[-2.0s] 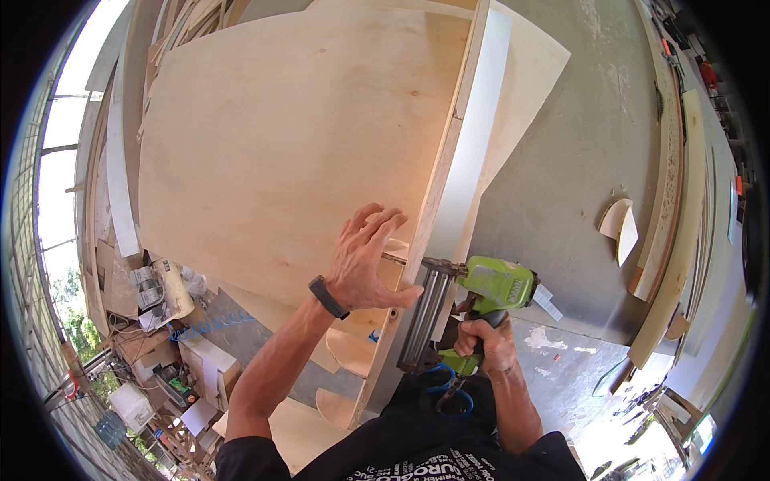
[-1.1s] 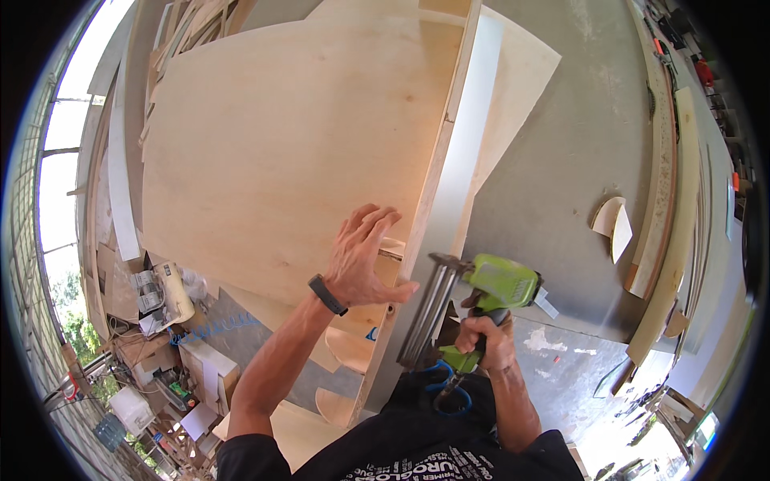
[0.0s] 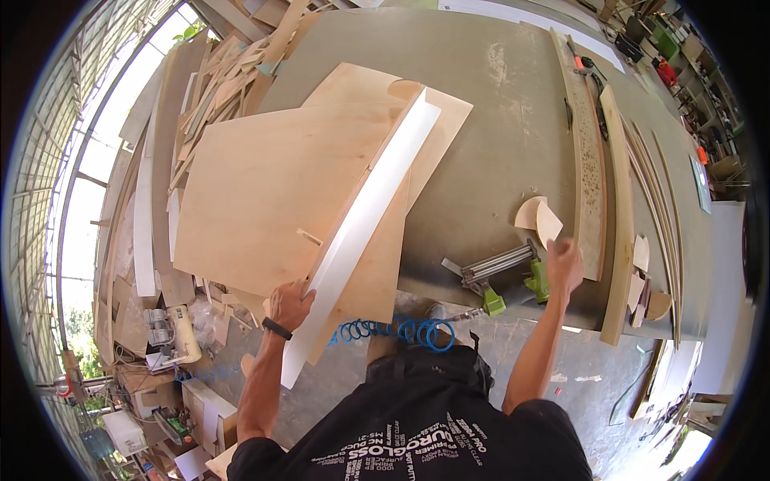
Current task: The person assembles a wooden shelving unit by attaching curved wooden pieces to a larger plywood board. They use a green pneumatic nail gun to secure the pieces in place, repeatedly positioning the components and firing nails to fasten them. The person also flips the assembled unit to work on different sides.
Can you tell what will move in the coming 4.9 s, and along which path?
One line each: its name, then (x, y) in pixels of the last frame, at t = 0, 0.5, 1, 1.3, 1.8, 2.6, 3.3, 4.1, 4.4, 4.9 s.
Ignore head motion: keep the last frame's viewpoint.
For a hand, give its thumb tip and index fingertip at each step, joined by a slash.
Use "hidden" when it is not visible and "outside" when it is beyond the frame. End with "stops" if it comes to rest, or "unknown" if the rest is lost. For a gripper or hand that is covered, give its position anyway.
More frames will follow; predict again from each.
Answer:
green pneumatic nail gun: (511, 275) (511, 275) (511, 275) (511, 275) (523, 283) (532, 279) (405, 259) (395, 252) stops
long plywood shelf unit with white strip: (340, 234) (334, 245) (328, 245) (328, 245) (328, 245) (328, 245) (328, 245) (327, 243) stops
quarter-round plywood piece: (549, 222) (562, 216) (379, 202) (342, 190) (344, 208) (345, 205) (355, 203) (351, 205) stops
left hand: (313, 293)/(300, 293) (304, 315)/(292, 316) (321, 228)/(304, 185) (338, 197)/(350, 181) (343, 212)/(349, 207) (346, 212)/(355, 206) (352, 209)/(365, 208) (361, 228)/(363, 205) (358, 228)/(366, 199) (355, 232)/(367, 201)
right hand: (548, 243)/(561, 241) (559, 227)/(567, 225) (397, 217)/(400, 204) (369, 201)/(377, 187) (532, 287)/(551, 304) (542, 288)/(538, 272) (412, 276)/(410, 266) (401, 267)/(403, 260) (396, 272)/(399, 265) (387, 275)/(391, 269)

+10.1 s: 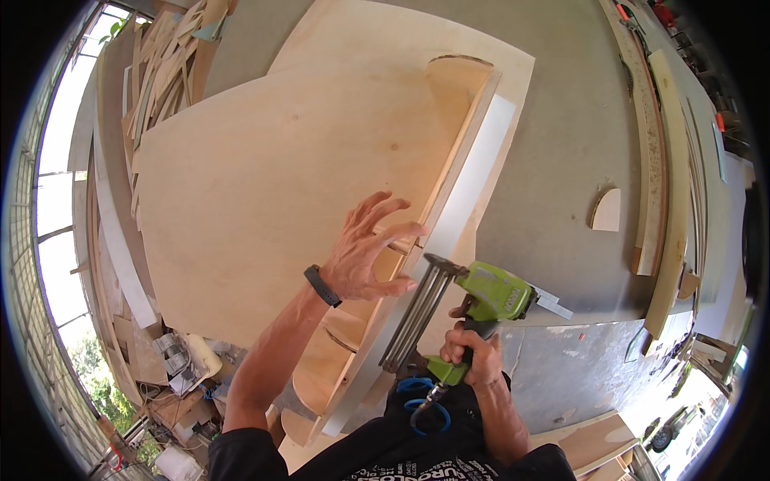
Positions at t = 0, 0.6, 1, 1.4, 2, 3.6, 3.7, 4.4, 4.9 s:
green pneumatic nail gun: (480, 303) (581, 274) stops
long plywood shelf unit with white strip: (387, 305) (393, 299) (398, 271) (363, 293) (367, 295) (364, 319) stops
quarter-round plywood piece: (397, 248) (399, 242) hidden hidden hidden (345, 275) stops
quarter-round plywood piece: (608, 210) (608, 210) (608, 210) (602, 204) (460, 137) (354, 178) (379, 170) (375, 168) (382, 176)
left hand: (411, 283)/(423, 230) (409, 268)/(411, 215) (405, 226)/(399, 197) (362, 253)/(352, 229) (374, 253)/(363, 236) (343, 160)/(343, 160) (361, 152)/(359, 161) (365, 140)/(352, 143) (379, 178)/(394, 168)
right hand: (458, 331)/(456, 311) (570, 276)/(567, 270) (579, 277)/(581, 299) (587, 210)/(614, 198) (485, 143)/(493, 107) (386, 199)/(404, 129) (387, 200)/(409, 124) (386, 202)/(418, 149) (396, 204)/(412, 169)

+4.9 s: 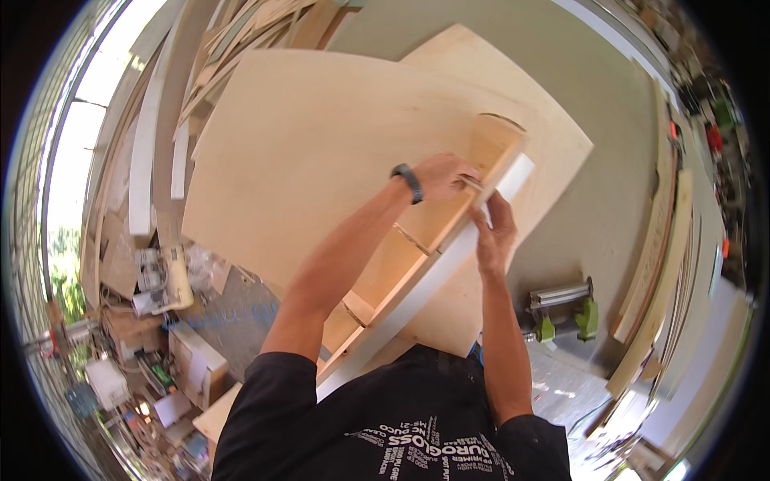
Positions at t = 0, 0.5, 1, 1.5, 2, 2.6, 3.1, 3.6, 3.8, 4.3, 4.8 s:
green pneumatic nail gun: (568, 311) (568, 311) (568, 311) (568, 311) (568, 311) (568, 311) (568, 311) (565, 328) (563, 331) (570, 322) (512, 264)
long plywood shelf unit with white strip: (407, 286) (418, 300) (414, 298) (409, 296) (408, 290) (412, 284) (413, 279) (418, 276) (418, 275) (423, 273) (426, 270)
left hand: (464, 184)/(477, 182) (472, 187)/(490, 188) (476, 190)/(486, 186) (473, 201)/(482, 185) (475, 234)/(479, 187) (473, 236)/(496, 190) (471, 234)/(494, 191) stops
right hand: (474, 206)/(490, 188) (487, 211)/(498, 195) (485, 210)/(495, 195) (480, 209)/(491, 193) (478, 212)/(489, 194) (476, 214)/(488, 198) (474, 214)/(488, 198) (563, 327)/(572, 337) (553, 334)/(562, 335) (555, 330)/(561, 309) (499, 278)/(495, 263)

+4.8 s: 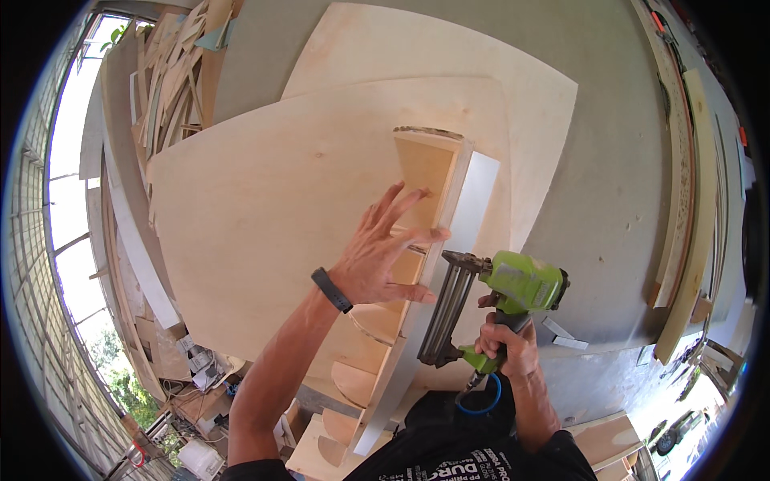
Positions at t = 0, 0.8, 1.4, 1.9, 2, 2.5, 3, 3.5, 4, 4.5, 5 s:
green pneumatic nail gun: (505, 292) (505, 291) (508, 290) (498, 284) (498, 284) (497, 284) (496, 286) (497, 288) (499, 289) (595, 281) (589, 270)
long plywood shelf unit with white strip: (385, 370) (385, 370) (385, 370) (388, 369) (389, 369) (389, 368) (387, 370) (387, 371) (390, 374) (391, 354) (378, 336)
quarter-round plywood piece: (414, 250) (414, 250) (415, 250) (415, 252) (415, 251) (414, 251) (413, 250) (413, 250) (410, 249) (397, 233) (380, 221)
right hand: (487, 328)/(482, 302) (486, 329)/(481, 304) (489, 325)/(486, 302) (481, 316)/(479, 296) (480, 316)/(478, 296) (479, 317)/(477, 298) (480, 319)/(477, 299) (481, 322)/(478, 301) (486, 319)/(482, 298) (589, 285)/(589, 274) (587, 278)/(582, 286)

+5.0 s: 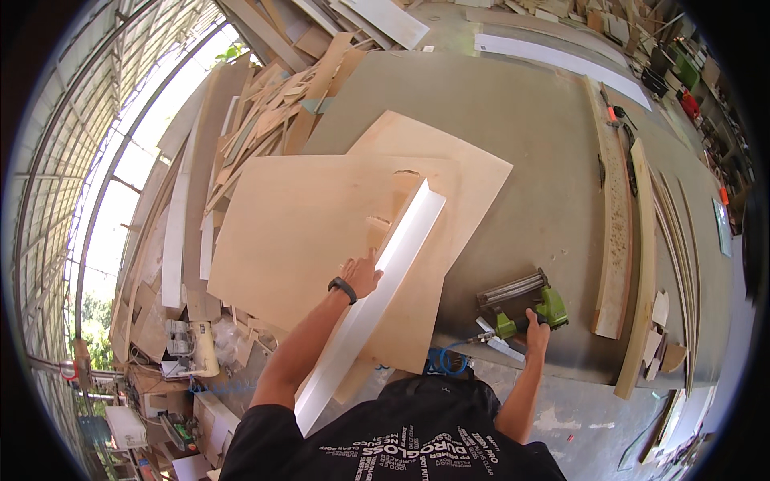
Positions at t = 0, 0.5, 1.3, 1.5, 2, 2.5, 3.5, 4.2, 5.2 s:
long plywood shelf unit with white strip: (353, 307) (270, 308) (214, 292) (250, 287) (272, 297) (286, 292) stops
quarter-round plywood piece: hidden hidden (235, 306) (268, 308) (289, 310) (299, 308) stops
quarter-round plywood piece: (378, 226) (355, 262) (331, 300) (364, 317) (368, 329) (376, 331) stops
left hand: (380, 272)/(371, 249) (260, 231)/(232, 204) (165, 269)/(161, 272) (215, 262)/(213, 265) (232, 267)/(240, 271) (221, 285)/(213, 278) stops
right hand: (529, 311)/(528, 324) (527, 325)/(536, 327) (407, 357)/(425, 327) (430, 356)/(447, 341) (435, 357)/(442, 361) (447, 357)/(457, 356) (449, 358)/(458, 361) (440, 366)/(446, 366) (437, 368)/(441, 370)

